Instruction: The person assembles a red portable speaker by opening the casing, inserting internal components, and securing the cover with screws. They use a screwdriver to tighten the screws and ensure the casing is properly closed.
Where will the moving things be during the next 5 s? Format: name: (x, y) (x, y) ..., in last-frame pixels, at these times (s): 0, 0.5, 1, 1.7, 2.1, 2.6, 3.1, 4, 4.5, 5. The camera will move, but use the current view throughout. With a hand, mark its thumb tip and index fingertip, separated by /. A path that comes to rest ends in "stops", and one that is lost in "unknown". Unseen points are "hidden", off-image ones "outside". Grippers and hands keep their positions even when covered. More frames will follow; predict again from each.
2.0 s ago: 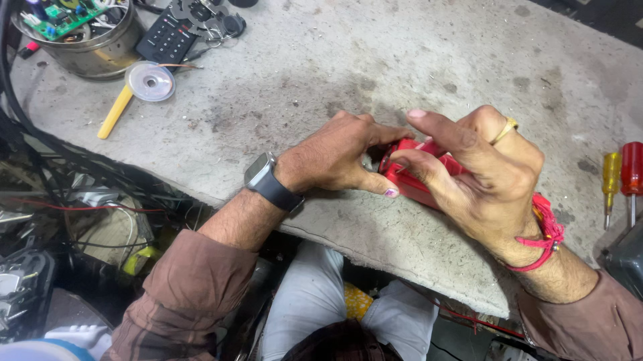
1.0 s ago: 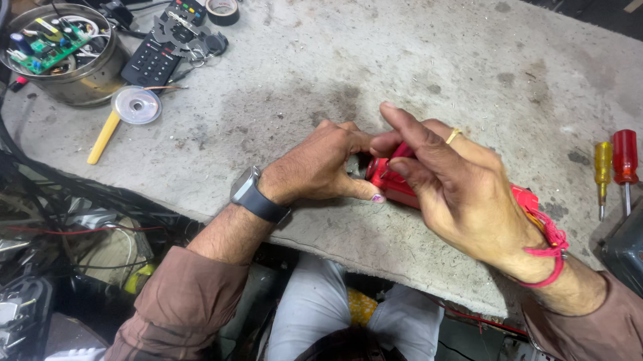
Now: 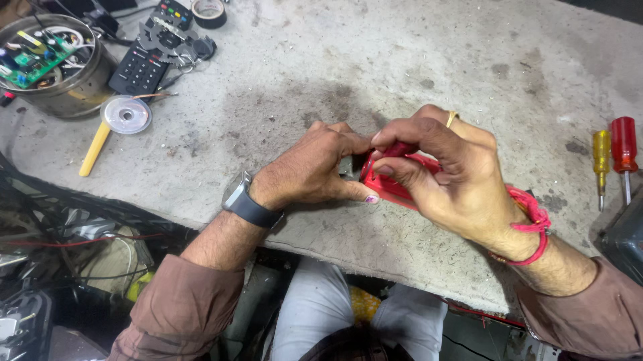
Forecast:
red portable speaker: (422, 178) (415, 178) (412, 164) (403, 121) (380, 152) (383, 130) (383, 130) (386, 130) (376, 128) (381, 127)
pink-handled screwdriver: (392, 151) (607, 76) hidden hidden hidden (498, 128) (488, 178) (523, 116) (508, 129) (495, 170)
left hand: (374, 208)/(381, 150) (344, 170)/(370, 113) (456, 201)/(432, 143) (379, 191)/(416, 134) (325, 170)/(373, 117) (445, 131)/(462, 102) (448, 126)/(465, 115) (307, 126)/(310, 115) (301, 135)/(313, 119) (304, 135)/(313, 122)
right hand: (378, 160)/(376, 134) outside/(622, 39) (459, 120)/(456, 119) (464, 111)/(466, 110) (460, 107)/(460, 118) (465, 125)/(462, 125) (469, 123)/(463, 129) (486, 110)/(487, 95) (480, 119)/(495, 104) (460, 145)/(479, 145)

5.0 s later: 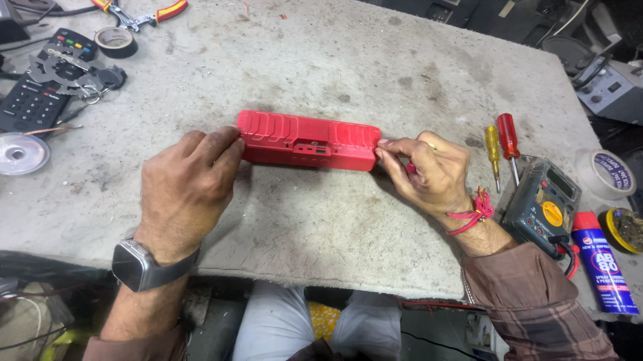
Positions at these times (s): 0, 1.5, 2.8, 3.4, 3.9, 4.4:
red portable speaker: (308, 141) (315, 139) (294, 140) (298, 141) (310, 136) (310, 136)
pink-handled screwdriver: (411, 168) (422, 175) (400, 128) (410, 119) stops
left hand: (231, 156)/(239, 142) (247, 163)/(244, 146) (399, 162)/(392, 136) (407, 147)/(401, 132) stops
right hand: (380, 150)/(394, 148) (388, 161)/(403, 150) (402, 125)/(401, 98) (397, 127)/(404, 94) (405, 124)/(407, 97) (401, 123)/(407, 97)

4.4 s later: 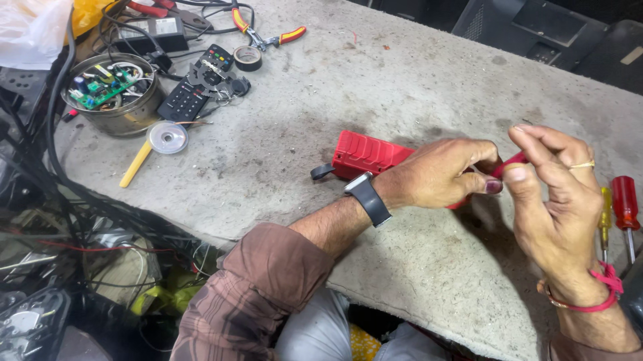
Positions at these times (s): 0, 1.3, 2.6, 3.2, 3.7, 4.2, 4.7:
red portable speaker: (390, 160) (407, 169) (388, 169) stops
pink-handled screwdriver: (507, 164) (526, 134) (362, 127) (359, 125) (359, 126) (354, 126) (362, 128)
left hand: (496, 188)/(491, 173) (413, 80)/(395, 92) (360, 138)/(363, 135) (372, 137)/(364, 139) (372, 140)/(365, 140) (372, 138)/(368, 139) (371, 139)/(371, 138)
right hand: (498, 166)/(511, 141) (558, 115)/(570, 90) (365, 127)/(357, 91) (343, 135)/(343, 97) (358, 129)/(353, 92) (358, 126)/(350, 90) (351, 133)/(355, 97)

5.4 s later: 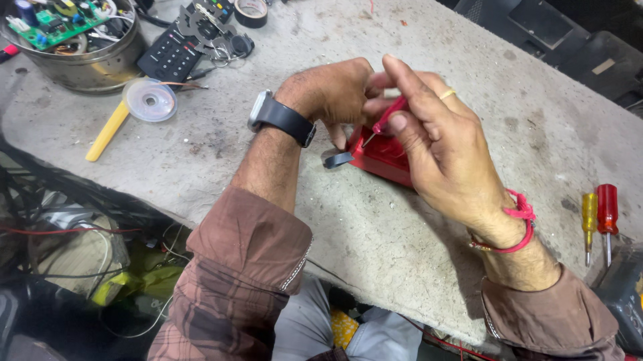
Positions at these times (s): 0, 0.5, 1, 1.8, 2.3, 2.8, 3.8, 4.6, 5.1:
red portable speaker: (394, 160) (384, 161) (406, 171) (422, 188) (422, 188) (422, 188) (418, 186) (411, 181) (409, 181)
pink-handled screwdriver: (385, 118) (389, 115) (520, 88) (504, 140) (498, 158) (495, 172) (489, 200) (470, 188) (470, 185)
left hand: (375, 121)/(372, 124) (374, 127)/(373, 125) (367, 139)/(363, 139) (408, 116)/(412, 110) (414, 117)/(415, 115) (419, 100)/(413, 93) (409, 153)/(415, 148) (376, 175)/(389, 169) (371, 187)/(386, 178)
right hand: (389, 116)/(377, 67) (377, 118)/(380, 105) (555, 77)/(547, 54) (454, 150)/(452, 146) (473, 155)/(476, 154) (460, 213)/(466, 206) (453, 207)/(449, 196) (439, 195)/(439, 183) (444, 194)/(442, 177)

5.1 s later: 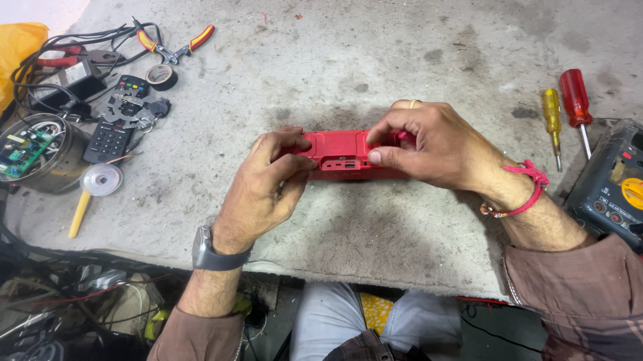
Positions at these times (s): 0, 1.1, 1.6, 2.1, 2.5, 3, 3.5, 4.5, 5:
red portable speaker: (342, 155) (350, 154) (345, 155) (341, 162) (347, 162) (348, 163) (338, 152) (330, 159) (357, 155)
pink-handled screwdriver: (403, 135) (354, 120) (342, 131) (330, 128) (332, 123) (326, 126) (333, 125) (363, 118) (381, 113)
left hand: (306, 176)/(311, 162) (326, 170)/(325, 139) (324, 173)/(326, 138) (320, 165)/(318, 131) (353, 147)/(333, 115) (342, 137)/(345, 125) (348, 151)/(338, 126) (335, 158)/(329, 142) (330, 154)/(336, 133)
right hand: (379, 154)/(376, 139) (354, 122)/(356, 98) (339, 140)/(333, 112) (324, 143)/(305, 105) (333, 133)/(315, 99) (331, 130)/(319, 107) (323, 136)/(316, 104) (313, 140)/(307, 118) (384, 97)/(385, 77)

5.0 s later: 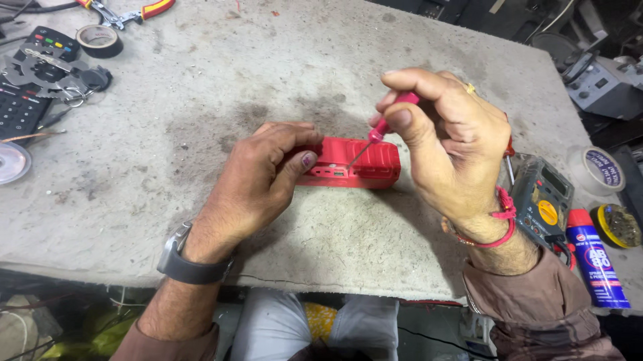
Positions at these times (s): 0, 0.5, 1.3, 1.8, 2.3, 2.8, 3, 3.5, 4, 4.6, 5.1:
red portable speaker: (340, 163) (332, 163) (338, 171) (328, 160) (327, 163) (336, 168) (331, 165) (322, 163) (310, 162) (283, 154) (294, 154)
pink-handled screwdriver: (384, 124) (378, 143) (377, 137) (383, 137) (385, 136) (380, 142) (382, 138) (382, 143) (557, 99) (375, 87) hidden
left hand: (312, 159)/(320, 139) (307, 156)/(322, 144) (372, 160)/(370, 148) (385, 168)/(377, 148) (383, 163)/(376, 148) (369, 156)/(373, 151) (379, 166)/(379, 152) (371, 183)/(374, 154) (402, 216)/(382, 133) (301, 210)/(271, 149) (258, 190)/(277, 131)
right hand: (391, 109)/(392, 91) (381, 132)/(376, 113) (380, 140)/(376, 111) (369, 141)/(375, 109) (372, 137)/(372, 107) (381, 146)/(375, 116) (366, 143)/(367, 114) (360, 153)/(370, 133) (581, 80)/(577, 71) (358, 85)/(357, 83) (337, 72)/(337, 73)

